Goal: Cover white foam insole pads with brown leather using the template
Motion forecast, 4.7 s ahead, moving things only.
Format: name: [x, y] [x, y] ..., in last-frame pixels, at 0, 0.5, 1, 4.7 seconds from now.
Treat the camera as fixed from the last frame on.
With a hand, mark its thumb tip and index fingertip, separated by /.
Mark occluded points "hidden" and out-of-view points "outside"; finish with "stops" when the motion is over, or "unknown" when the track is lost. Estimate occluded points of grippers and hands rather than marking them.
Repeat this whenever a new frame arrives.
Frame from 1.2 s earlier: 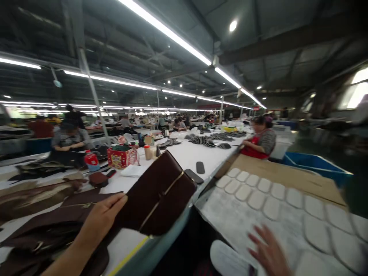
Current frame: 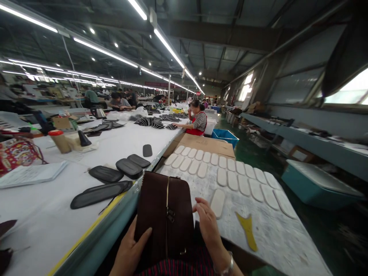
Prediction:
brown leather zippered bag: [164, 217] [160, 225] [161, 235] [197, 221]
left hand: [149, 226]/[143, 210] [146, 237]/[144, 217] [145, 244]/[144, 223] [166, 207]/[177, 216]
right hand: [197, 206]/[193, 213] [191, 224]/[189, 225] [185, 212]/[189, 201] unknown

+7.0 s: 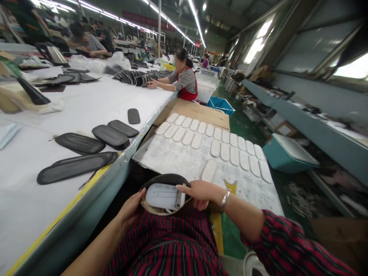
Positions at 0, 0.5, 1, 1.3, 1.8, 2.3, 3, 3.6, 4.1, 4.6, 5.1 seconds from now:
brown leather zippered bag: [166, 196] [172, 199] [173, 200] [174, 202] [174, 201] [171, 199] [173, 200] [172, 201] [173, 200] [172, 200] [174, 202]
oval plastic template with metal hinge: [164, 197] [173, 199] [172, 202] [173, 201] [173, 200] [169, 198] [172, 200] [171, 201] [171, 200] [171, 200] [174, 202]
left hand: [149, 191]/[154, 189] [156, 196]/[155, 182] [162, 186]/[162, 190] [149, 195]/[147, 200] [147, 191]/[144, 199] [147, 190]/[143, 197] [148, 194]/[145, 203] [154, 204]/[150, 197] [155, 188]/[153, 182] [146, 193]/[147, 200] [145, 194]/[144, 200]
right hand: [177, 187]/[191, 204] [195, 198]/[195, 194] [189, 187]/[191, 195] [197, 202]/[201, 210] [198, 202]/[200, 212] [201, 198]/[198, 209] [201, 203]/[198, 208] [193, 206]/[191, 209] [200, 190]/[199, 201] [199, 201]/[200, 210] [198, 201]/[202, 211]

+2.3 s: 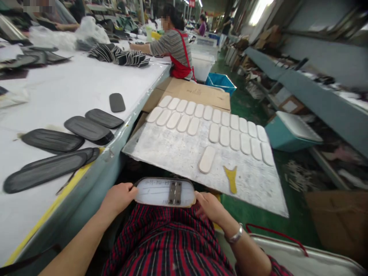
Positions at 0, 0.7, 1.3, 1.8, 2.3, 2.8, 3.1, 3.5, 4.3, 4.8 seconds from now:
left hand: [137, 189]/[133, 196] [138, 193]/[136, 201] [145, 203]/[142, 193] [146, 186]/[145, 178] [135, 193]/[137, 199] [134, 193]/[134, 200] [138, 188]/[132, 199] [137, 187]/[133, 198] [147, 201]/[143, 195] [139, 194]/[138, 196]
right hand: [197, 193]/[195, 204] [198, 196]/[195, 202] [189, 202]/[188, 203] [196, 184]/[196, 195] [196, 196]/[197, 204] [195, 195]/[199, 206] [196, 195]/[198, 206] [197, 195]/[199, 206] [192, 206]/[195, 212] [195, 196]/[199, 206]

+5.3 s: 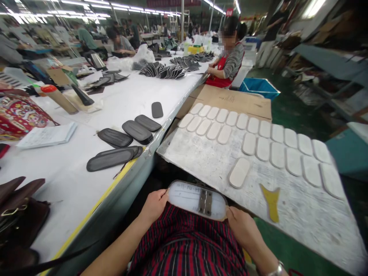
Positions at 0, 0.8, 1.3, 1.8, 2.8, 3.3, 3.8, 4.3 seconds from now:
white oval foam pad: [239, 172] [239, 172] [242, 168] [217, 185] [195, 202] [192, 200] [191, 198] [196, 199]
right hand: [228, 208]/[229, 220] [228, 205]/[229, 217] [231, 175]/[248, 173] [238, 217]/[232, 184] [208, 220]/[205, 196] [203, 217]/[202, 195] [202, 219]/[202, 196] [239, 189]/[234, 178]

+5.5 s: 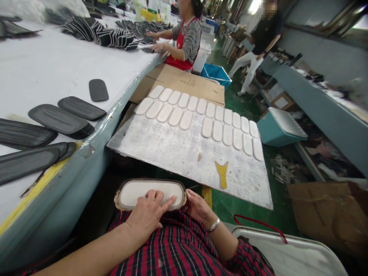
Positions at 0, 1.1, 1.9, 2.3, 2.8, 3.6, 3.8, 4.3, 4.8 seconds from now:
left hand: [160, 227]/[176, 198] [117, 190]/[120, 190] [162, 185]/[165, 171] [166, 184]/[171, 176] [154, 188]/[164, 177] [127, 190]/[138, 183] [127, 190]/[138, 184] [132, 190]/[142, 184] [156, 227]/[162, 204]
right hand: [187, 195]/[187, 198] [180, 192]/[186, 197] [180, 182]/[178, 178] [179, 182]/[179, 185] [175, 183]/[174, 184] [140, 178]/[138, 182] [136, 180]/[137, 185] [167, 182]/[161, 183] [174, 212]/[171, 198]

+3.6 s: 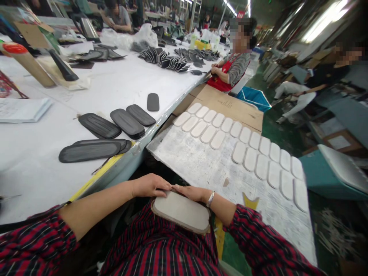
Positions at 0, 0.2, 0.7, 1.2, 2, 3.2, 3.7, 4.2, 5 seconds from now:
brown leather zippered bag: [181, 212] [180, 213] [182, 210] [184, 213] [184, 214] [173, 206] [176, 207] [179, 207] [180, 207]
white oval foam pad: [181, 211] [180, 211] [182, 207] [184, 208] [184, 210] [173, 202] [177, 203] [180, 204] [181, 204]
yellow Y-shaped scraper tool: [250, 202] [250, 202] [250, 202] [250, 202] [250, 202] [250, 202] [250, 202] [251, 204] [208, 211]
left hand: [165, 196]/[174, 192] [165, 197]/[173, 193] [168, 198]/[176, 195] [182, 244]/[191, 223] [190, 229]/[191, 227] [162, 210]/[158, 184] unknown
right hand: [175, 188]/[170, 190] [171, 188]/[168, 192] [199, 200]/[191, 199] [205, 237]/[202, 220] [206, 232]/[204, 232] [165, 217]/[170, 179] unknown

